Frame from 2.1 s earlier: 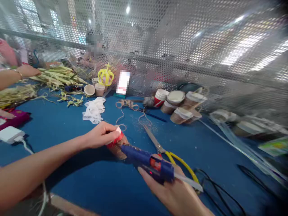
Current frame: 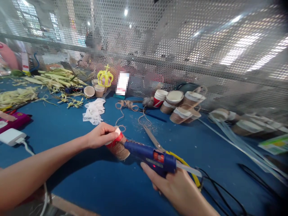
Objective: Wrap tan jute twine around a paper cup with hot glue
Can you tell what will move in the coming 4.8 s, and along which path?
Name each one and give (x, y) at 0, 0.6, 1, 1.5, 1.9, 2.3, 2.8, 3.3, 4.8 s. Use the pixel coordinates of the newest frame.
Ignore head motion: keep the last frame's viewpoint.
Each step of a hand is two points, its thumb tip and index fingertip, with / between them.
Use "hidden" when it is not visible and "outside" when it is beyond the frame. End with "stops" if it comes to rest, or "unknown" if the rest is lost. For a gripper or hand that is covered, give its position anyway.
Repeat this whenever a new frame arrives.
twine-wrapped red paper cup: (118, 146) (119, 143) (119, 146) (120, 146) (120, 148) (123, 148) (126, 157) (125, 159) (127, 161)
blue hot glue gun: (152, 159) (145, 166) (157, 152) (175, 124) (169, 128) (176, 137) stops
tan jute twine: (120, 119) (120, 119) (120, 119) (120, 119) (120, 119) (120, 119) (134, 130) (139, 137) (136, 138)
left hand: (120, 134)/(120, 144) (120, 133)/(118, 145) (120, 133)/(116, 144) (122, 134)/(111, 142) (122, 135)/(111, 143) (123, 137)/(111, 145) (126, 142)/(115, 151) (129, 137)/(123, 148) (128, 142)/(123, 154)
right hand: (149, 179)/(142, 168) (137, 167)/(142, 177) (145, 156)/(149, 165) (168, 127)/(170, 132) (170, 130)/(172, 138) (133, 127)/(127, 137) (133, 128)/(131, 129) (140, 132)/(138, 135) (137, 133)/(135, 139)

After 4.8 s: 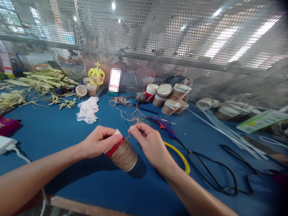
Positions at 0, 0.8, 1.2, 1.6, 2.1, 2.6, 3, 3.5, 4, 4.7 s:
twine-wrapped red paper cup: (122, 154) (123, 154) (122, 140) (122, 133) (120, 144) (120, 145) (118, 140) (117, 137) (117, 140) (115, 141)
blue hot glue gun: (165, 126) (165, 126) (165, 126) (165, 126) (165, 126) (165, 126) (164, 123) (173, 116) (154, 140) (145, 152)
tan jute twine: (130, 131) (126, 131) (125, 124) (125, 124) (120, 122) (116, 125) (114, 115) stops
left hand: (122, 136)/(119, 148) (121, 138)/(115, 151) (117, 130)/(120, 139) (121, 134)/(122, 134) (123, 136)/(120, 144) (122, 130)/(111, 142) (119, 129)/(117, 141) (117, 123)/(117, 137) (117, 126)/(118, 140) (118, 128)/(121, 141)
right hand: (131, 126)/(130, 132) (124, 131)/(126, 138) (129, 124)/(119, 135) (120, 139)/(122, 125) (119, 143)/(115, 123) (120, 125)/(116, 128) (165, 124)/(167, 127) (163, 122)/(165, 127) (142, 147)/(146, 155) (140, 158)/(141, 162)

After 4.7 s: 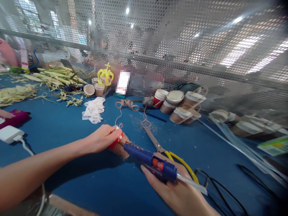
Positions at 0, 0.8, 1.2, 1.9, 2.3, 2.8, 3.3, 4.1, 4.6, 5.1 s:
twine-wrapped red paper cup: (119, 145) (120, 146) (121, 147) (122, 147) (122, 147) (121, 148) (122, 149) stops
blue hot glue gun: (152, 162) (154, 162) (156, 161) (158, 157) (159, 159) (159, 161) (161, 157) (161, 161) (161, 158) (161, 156)
left hand: (123, 132)/(125, 145) (123, 131)/(127, 146) (124, 132)/(128, 146) (123, 134)/(121, 148) (123, 134)/(126, 147) (123, 135)/(123, 149) (123, 138)/(112, 150) stops
right hand: (144, 167)/(145, 171) (148, 163)/(149, 174) (149, 162)/(150, 173) (152, 159)/(148, 166) (150, 159)/(149, 169) (151, 162)/(146, 167) (154, 171)/(147, 165) (151, 163)/(153, 168) (151, 166)/(153, 173) (149, 160)/(156, 169)

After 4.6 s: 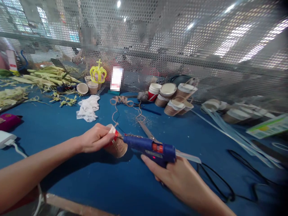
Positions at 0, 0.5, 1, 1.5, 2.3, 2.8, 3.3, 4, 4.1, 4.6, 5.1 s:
blue hot glue gun: (152, 149) (151, 147) (151, 146) (148, 154) (143, 160) (143, 159) (141, 161) (149, 149) (149, 148) (146, 142) (176, 115)
left hand: (116, 134)/(106, 147) (115, 135)/(106, 147) (115, 134)/(104, 146) (116, 131)/(113, 144) (117, 128)/(120, 144) (117, 127)/(121, 143) (116, 128)/(119, 142) (115, 131)/(106, 143) stops
right hand: (144, 157)/(146, 164) (142, 152)/(148, 160) (142, 153)/(153, 167) (142, 154)/(146, 165) (139, 162)/(145, 170) (139, 161)/(145, 170) (138, 162)/(144, 170) (143, 152)/(139, 158) (143, 156)/(138, 158) (138, 148)/(141, 155) (169, 119)/(170, 125)

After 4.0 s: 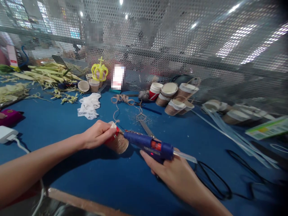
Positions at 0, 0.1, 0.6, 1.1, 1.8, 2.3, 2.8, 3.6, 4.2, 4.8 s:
twine-wrapped red paper cup: (117, 140) (117, 140) (117, 142) (117, 140) (119, 142) (121, 150) (120, 152) (122, 155) stops
blue hot glue gun: (150, 146) (150, 145) (148, 140) (178, 114) (171, 128) stops
tan jute twine: (116, 113) (116, 113) (116, 113) (116, 113) (116, 113) (130, 126) (133, 128) (128, 130) (126, 131) (124, 131)
left hand: (117, 128)/(107, 140) (116, 129)/(108, 140) (116, 129)/(106, 140) (117, 129)/(108, 139) (117, 134)/(108, 145) (121, 130)/(115, 146) (123, 130)/(117, 144) (121, 137)/(112, 151) (119, 140)/(106, 151) (119, 139)/(106, 152)
right hand: (144, 150)/(140, 155) (144, 153)/(138, 155) (139, 145)/(142, 153) (170, 118)/(171, 124) (132, 117)/(126, 129) (130, 120)/(129, 122) (133, 122)/(132, 125) (128, 127)/(128, 132) (124, 130)/(124, 136) (121, 132)/(122, 138)

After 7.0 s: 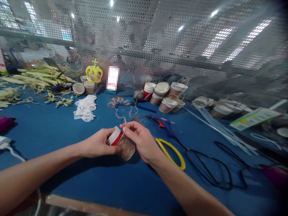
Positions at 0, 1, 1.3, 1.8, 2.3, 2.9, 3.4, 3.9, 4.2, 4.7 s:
twine-wrapped red paper cup: (122, 144) (123, 144) (123, 145) (121, 136) (121, 134) (117, 141) (116, 141) (116, 140) (113, 138) (111, 137)
blue hot glue gun: (165, 124) (165, 124) (165, 124) (165, 124) (165, 124) (165, 124) (163, 118) (162, 114) (163, 123) (143, 146)
tan jute twine: (125, 125) (123, 126) (123, 126) (115, 115) (115, 116) (111, 119) (111, 116) (111, 116) (109, 114) (109, 113)
left hand: (122, 150)/(124, 141) (119, 148)/(121, 143) (119, 138)/(122, 140) (114, 123)/(116, 130) (113, 117)/(108, 133) (119, 126)/(115, 133) (118, 127)/(110, 136) (117, 126)/(111, 135) (116, 124)/(108, 132) (115, 123)/(109, 131)
right hand: (123, 128)/(125, 130) (122, 128)/(124, 131) (122, 128)/(123, 131) (123, 134)/(121, 126) (120, 139)/(121, 124) (117, 144)/(118, 129) (152, 113)/(151, 113) (163, 122)/(163, 119) (149, 132)/(148, 136) (137, 150)/(140, 156)

